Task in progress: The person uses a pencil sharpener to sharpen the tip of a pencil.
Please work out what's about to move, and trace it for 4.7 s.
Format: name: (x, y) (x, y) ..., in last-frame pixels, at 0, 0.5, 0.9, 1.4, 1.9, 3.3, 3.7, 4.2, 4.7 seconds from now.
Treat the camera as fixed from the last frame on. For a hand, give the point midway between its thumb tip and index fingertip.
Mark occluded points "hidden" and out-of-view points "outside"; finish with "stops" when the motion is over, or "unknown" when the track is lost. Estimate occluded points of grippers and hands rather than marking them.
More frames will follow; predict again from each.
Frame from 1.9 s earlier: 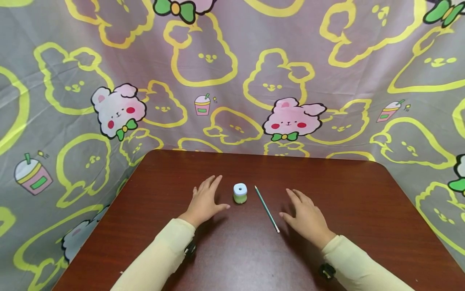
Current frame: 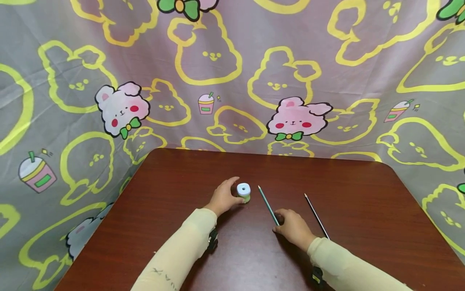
green and white pencil sharpener: (244, 192) (244, 192) (243, 192) (243, 193) (238, 190) (237, 193) (237, 194) (239, 198) (242, 202)
teal pencil: (270, 209) (270, 209) (269, 209) (268, 208) (268, 208) (282, 196) (281, 198) (277, 203) (273, 205)
left hand: (242, 189) (243, 190) (246, 194) (247, 196) (240, 193) (238, 193) (238, 195) (240, 198) (243, 202)
right hand: (274, 223) (274, 222) (276, 221) (277, 220) (279, 219) (299, 205) (299, 205) (297, 208) (294, 208)

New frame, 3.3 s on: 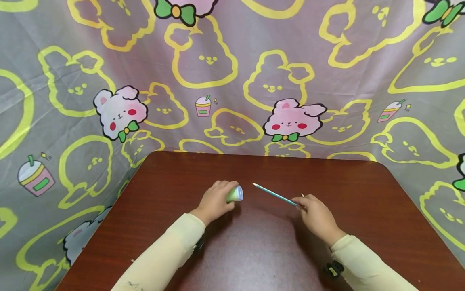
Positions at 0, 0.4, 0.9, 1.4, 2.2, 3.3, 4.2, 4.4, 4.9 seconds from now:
green and white pencil sharpener: (235, 194) (234, 195) (236, 198) (239, 203) (238, 208) (236, 206) stops
teal pencil: (278, 196) (277, 198) (274, 202) (270, 205) (270, 207) (269, 205) (269, 202) (268, 203) (267, 208)
left hand: (235, 194) (236, 195) (237, 198) (241, 203) (242, 209) (240, 207) stops
right hand: (295, 205) (296, 204) (293, 207) (290, 207) (289, 209) (285, 206) (289, 201) (289, 202) (285, 212)

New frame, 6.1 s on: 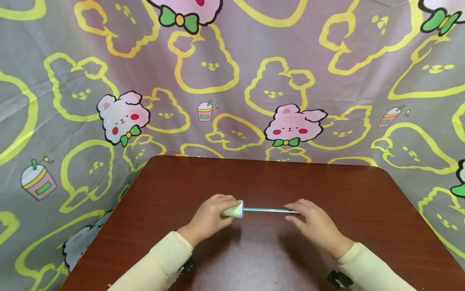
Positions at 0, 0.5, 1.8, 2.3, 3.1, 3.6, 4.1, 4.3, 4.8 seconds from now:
teal pencil: (267, 210) (264, 216) (265, 212) (265, 216) (265, 213) (264, 213) (264, 220) (264, 217) (263, 220)
right hand: (283, 215) (283, 224) (289, 213) (286, 221) (283, 215) (283, 216) (284, 227) (283, 223) (281, 228)

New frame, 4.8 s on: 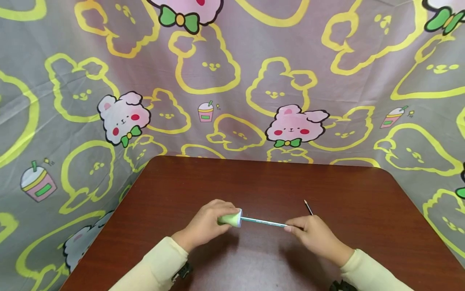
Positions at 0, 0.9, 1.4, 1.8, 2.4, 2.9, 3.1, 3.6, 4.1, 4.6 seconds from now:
right hand: (283, 231) (284, 234) (287, 223) (286, 237) (287, 223) (290, 221) (290, 220) (286, 230) (284, 221) (285, 232)

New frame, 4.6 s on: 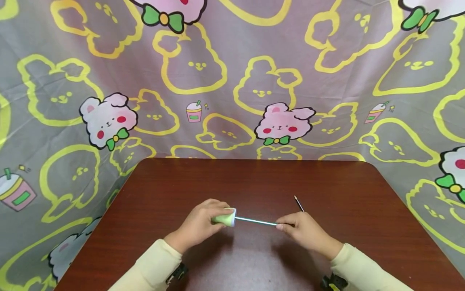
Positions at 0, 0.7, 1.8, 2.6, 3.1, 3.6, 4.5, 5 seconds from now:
right hand: (275, 229) (273, 221) (272, 218) (276, 215) (272, 218) (271, 230) (272, 225) (271, 230)

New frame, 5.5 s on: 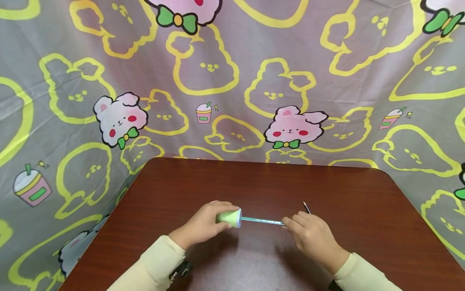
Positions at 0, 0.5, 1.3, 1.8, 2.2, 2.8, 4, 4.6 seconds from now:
right hand: (282, 223) (280, 221) (284, 217) (282, 238) (282, 220) (282, 217) unknown

